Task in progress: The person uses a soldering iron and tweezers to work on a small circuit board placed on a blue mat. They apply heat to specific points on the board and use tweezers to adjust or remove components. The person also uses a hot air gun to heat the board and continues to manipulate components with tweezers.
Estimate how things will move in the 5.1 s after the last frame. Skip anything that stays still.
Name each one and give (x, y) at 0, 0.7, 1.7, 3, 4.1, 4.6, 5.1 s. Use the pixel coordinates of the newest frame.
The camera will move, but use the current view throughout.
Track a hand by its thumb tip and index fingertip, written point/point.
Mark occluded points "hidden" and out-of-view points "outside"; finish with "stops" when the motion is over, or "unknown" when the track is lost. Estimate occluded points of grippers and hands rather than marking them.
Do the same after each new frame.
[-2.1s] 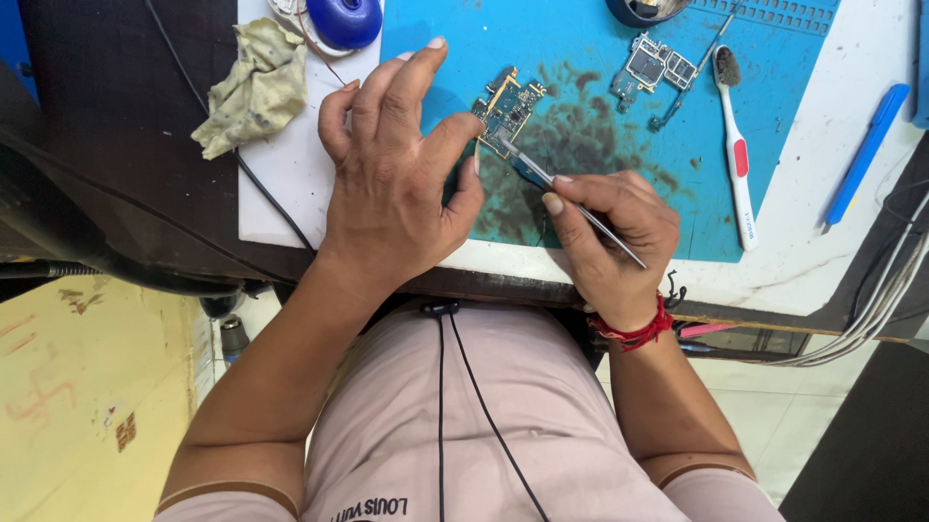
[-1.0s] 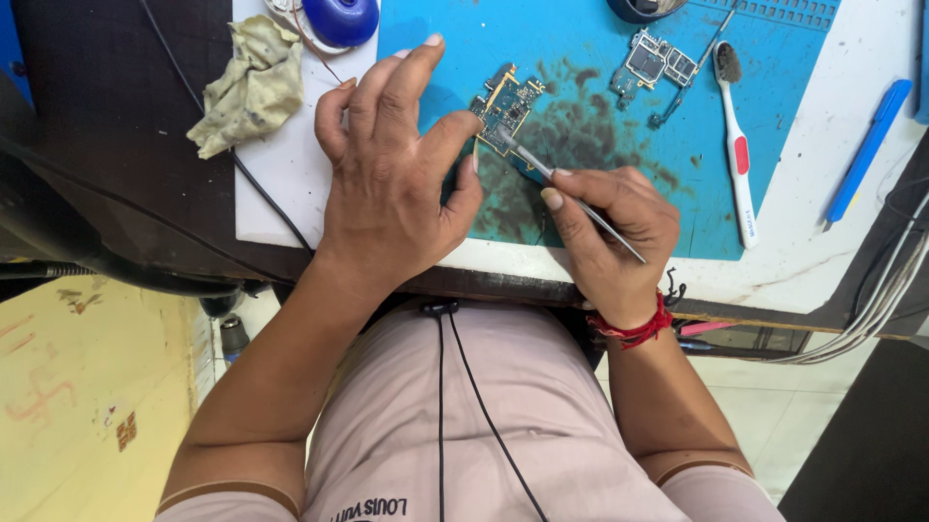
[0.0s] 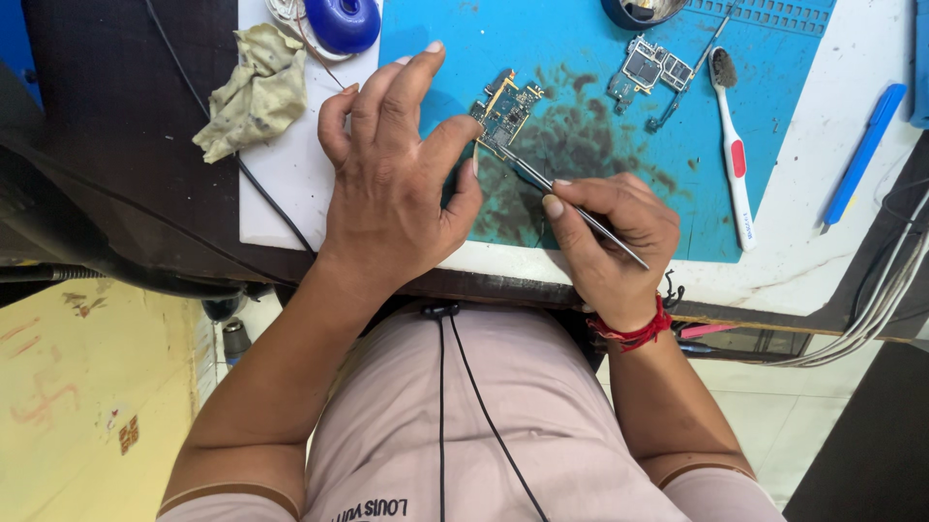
left hand: (463, 165)/(462, 140) (463, 169)/(461, 141) (465, 167)/(462, 141) (463, 168)/(463, 139) (467, 168)/(466, 141) (475, 174)/(471, 158) (492, 163)/(488, 72)
right hand: (553, 199)/(562, 184) (555, 200)/(565, 187) (547, 200)/(560, 184) (554, 189)/(564, 174) (565, 194)/(572, 185) (556, 188)/(568, 176) (569, 186)/(581, 173)

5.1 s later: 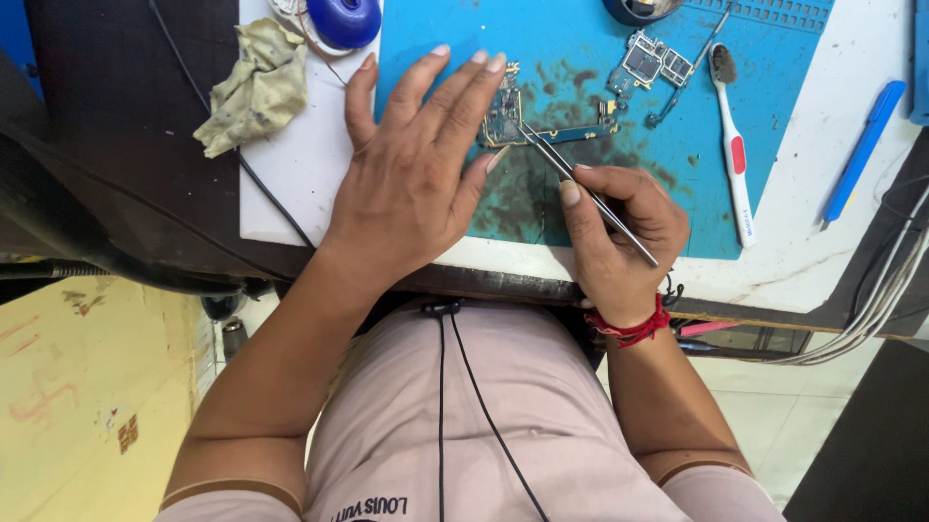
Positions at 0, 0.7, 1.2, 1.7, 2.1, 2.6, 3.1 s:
small circuit board with long narrow arm and gold edges: (504, 116) (499, 150) (480, 140) (483, 135) stops
metal tweezers: (588, 196) (594, 205) (593, 204) (573, 203) (569, 199) stops
left hand: (493, 162)/(489, 72) (508, 191)/(490, 113) (495, 175)/(460, 119) (484, 178)/(467, 91) stops
right hand: (570, 186)/(582, 172) (579, 194)/(593, 185) (586, 195)/(601, 184) (554, 197)/(564, 186) stops

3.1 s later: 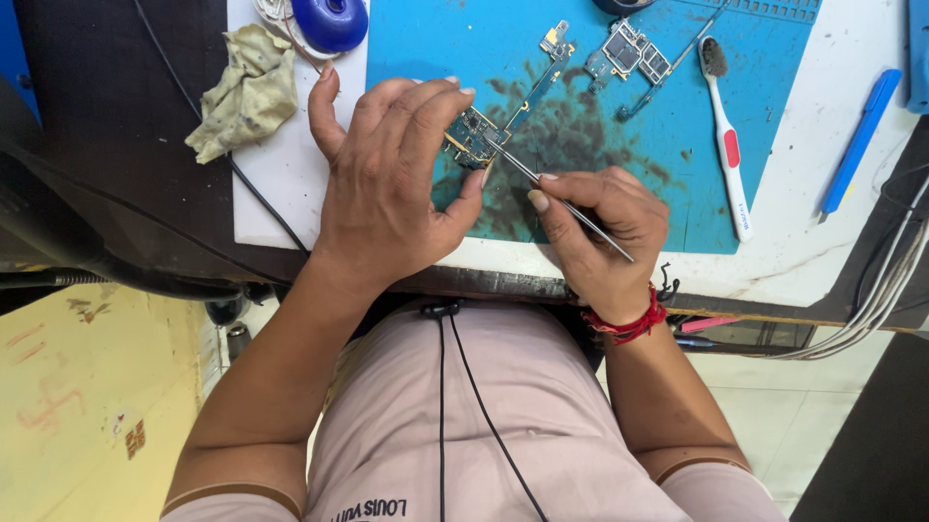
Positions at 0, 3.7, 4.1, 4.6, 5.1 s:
metal tweezers: (560, 199) (753, 107) stops
crumpled yellowish cloth: (245, 94) hidden hidden hidden (169, 72)

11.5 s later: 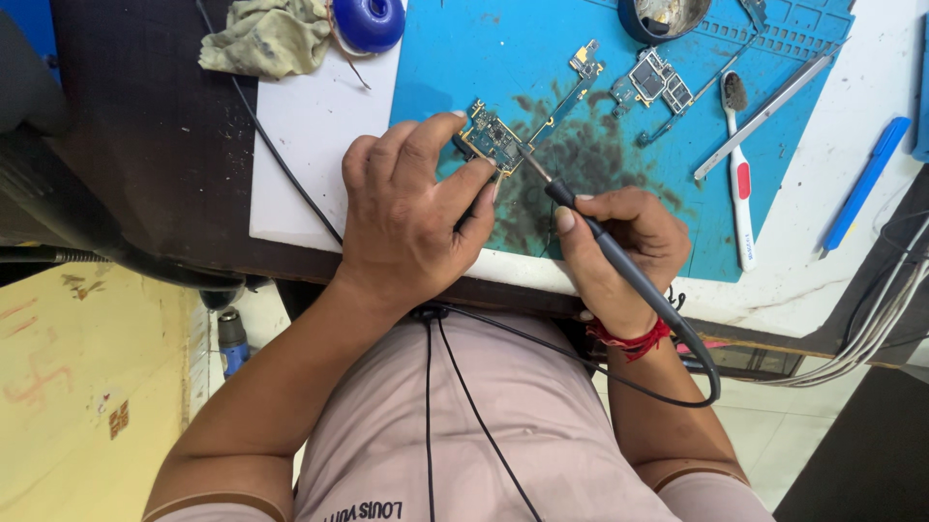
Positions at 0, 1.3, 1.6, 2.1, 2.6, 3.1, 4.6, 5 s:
small circuit board with long narrow arm and gold edges: (492, 139) (492, 140) (493, 140) (493, 140) (493, 140) (493, 139) (511, 157) (510, 154)
left hand: (491, 192)/(485, 165) (491, 192)/(485, 165) (491, 192)/(484, 165) (490, 192)/(486, 164) (490, 192)/(486, 164) (490, 193)/(485, 166) (501, 205)/(495, 147) (506, 208)/(495, 174)

